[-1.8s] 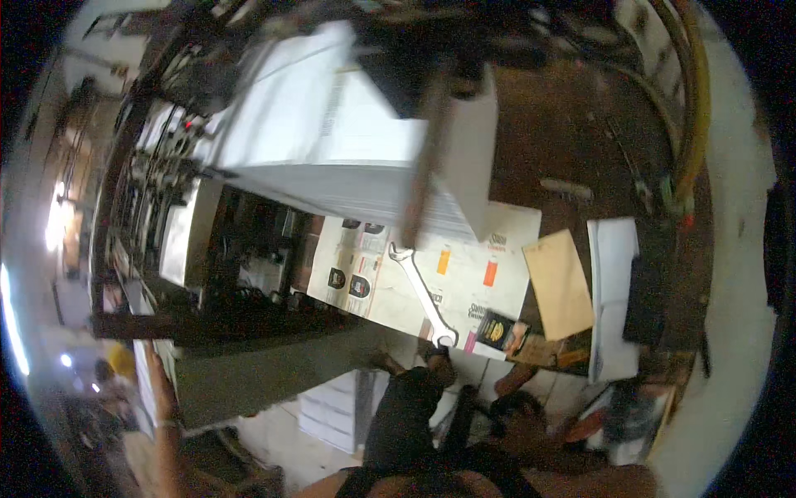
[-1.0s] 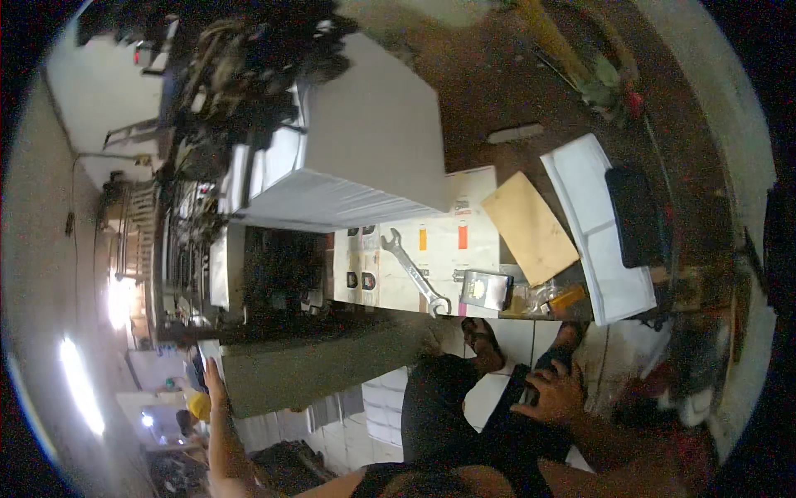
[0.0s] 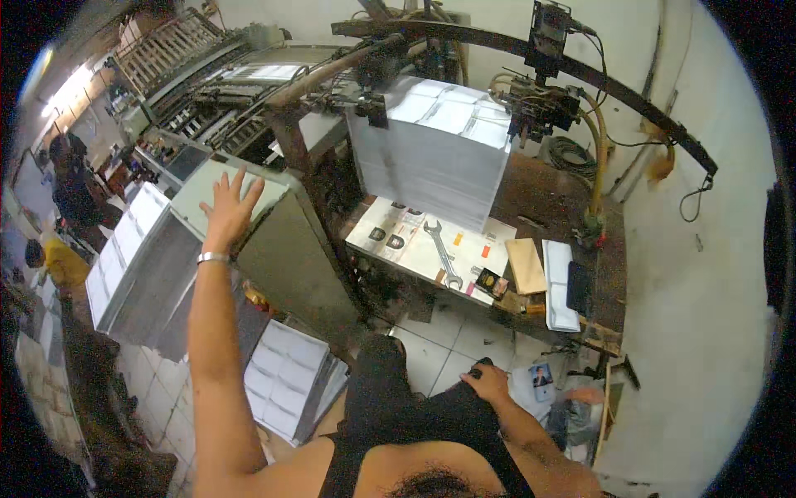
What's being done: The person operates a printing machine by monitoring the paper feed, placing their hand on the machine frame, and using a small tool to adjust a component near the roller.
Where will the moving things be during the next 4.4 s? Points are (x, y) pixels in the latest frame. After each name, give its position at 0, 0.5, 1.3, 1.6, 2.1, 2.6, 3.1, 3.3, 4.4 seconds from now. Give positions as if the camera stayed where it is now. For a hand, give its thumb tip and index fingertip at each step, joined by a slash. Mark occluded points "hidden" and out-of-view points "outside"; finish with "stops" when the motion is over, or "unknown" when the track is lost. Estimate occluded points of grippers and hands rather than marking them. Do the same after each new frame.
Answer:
left hand: (262, 189)/(241, 170) (279, 187)/(254, 165) (281, 193)/(253, 169) (279, 193)/(252, 170) (418, 353)/(428, 334) (421, 378)/(435, 356) (371, 398)/(392, 363) (349, 419)/(391, 396) unknown
right hand: (461, 378)/(475, 369) (470, 392)/(485, 378) (469, 389)/(485, 378) (470, 388)/(484, 376) (428, 351)/(442, 312) (384, 403)/(364, 375) (433, 399)/(444, 367) (461, 423)/(476, 399) (464, 413)/(475, 393)

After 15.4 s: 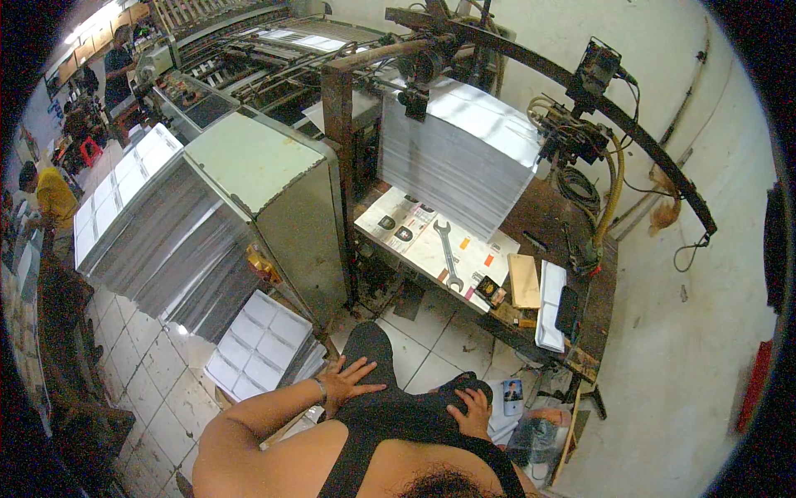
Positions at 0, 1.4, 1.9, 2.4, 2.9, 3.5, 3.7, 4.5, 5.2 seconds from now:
left hand: (327, 415)/(384, 388) outside/(536, 453) outside/(479, 487) (335, 158)/(329, 129) (318, 151)/(307, 132) (321, 159)/(307, 133) (318, 161)/(306, 135) (281, 154)/(280, 131) (225, 135)/(222, 123)
right hand: (447, 410)/(457, 393) (451, 408)/(462, 393) (449, 408)/(459, 390) (448, 407)/(459, 390) (449, 408)/(460, 391) (448, 408)/(459, 392) (447, 408)/(459, 391) (432, 392)/(444, 378) (444, 386)/(456, 372)

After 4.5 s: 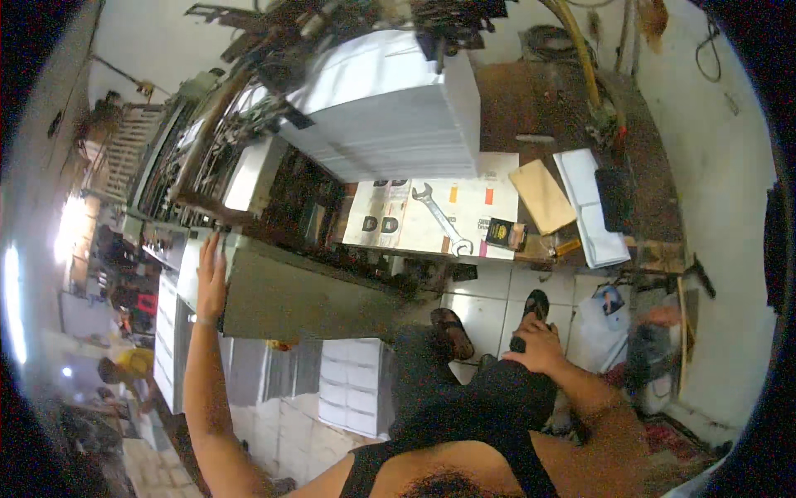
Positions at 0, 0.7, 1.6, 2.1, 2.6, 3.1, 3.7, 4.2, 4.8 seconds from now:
left hand: (224, 257)/(217, 236) (189, 268)/(186, 257) (211, 262)/(201, 253) (224, 251)/(209, 247) (253, 264)/(220, 243) stops
right hand: (504, 361)/(516, 337) (510, 352)/(522, 328) (515, 349)/(525, 328) (512, 342)/(524, 323) (515, 376)/(533, 343) (521, 365)/(536, 337) stops

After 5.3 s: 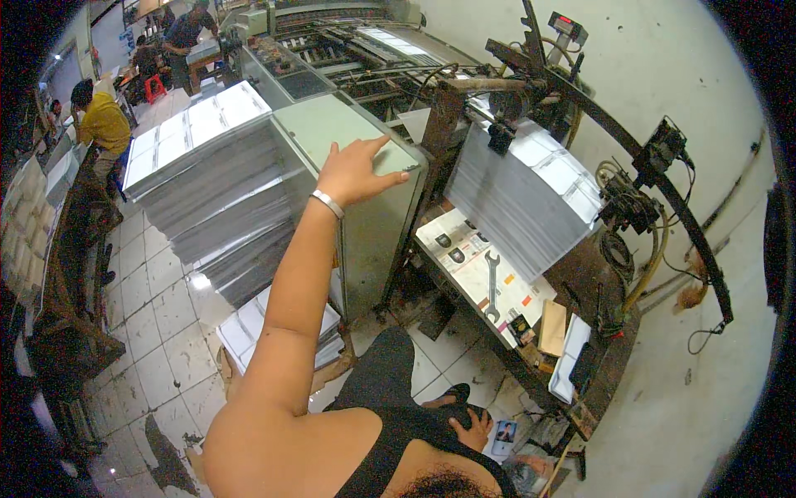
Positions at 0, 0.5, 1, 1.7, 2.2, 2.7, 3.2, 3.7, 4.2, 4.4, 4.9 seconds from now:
left hand: (404, 178)/(382, 138) (404, 178)/(383, 138) (403, 177)/(382, 138) (404, 177)/(382, 137) (403, 177)/(382, 137) (403, 176)/(383, 137) (396, 176)/(379, 136) (377, 164)/(370, 129) (371, 160)/(365, 126) (378, 164)/(370, 130) (393, 176)/(374, 136)

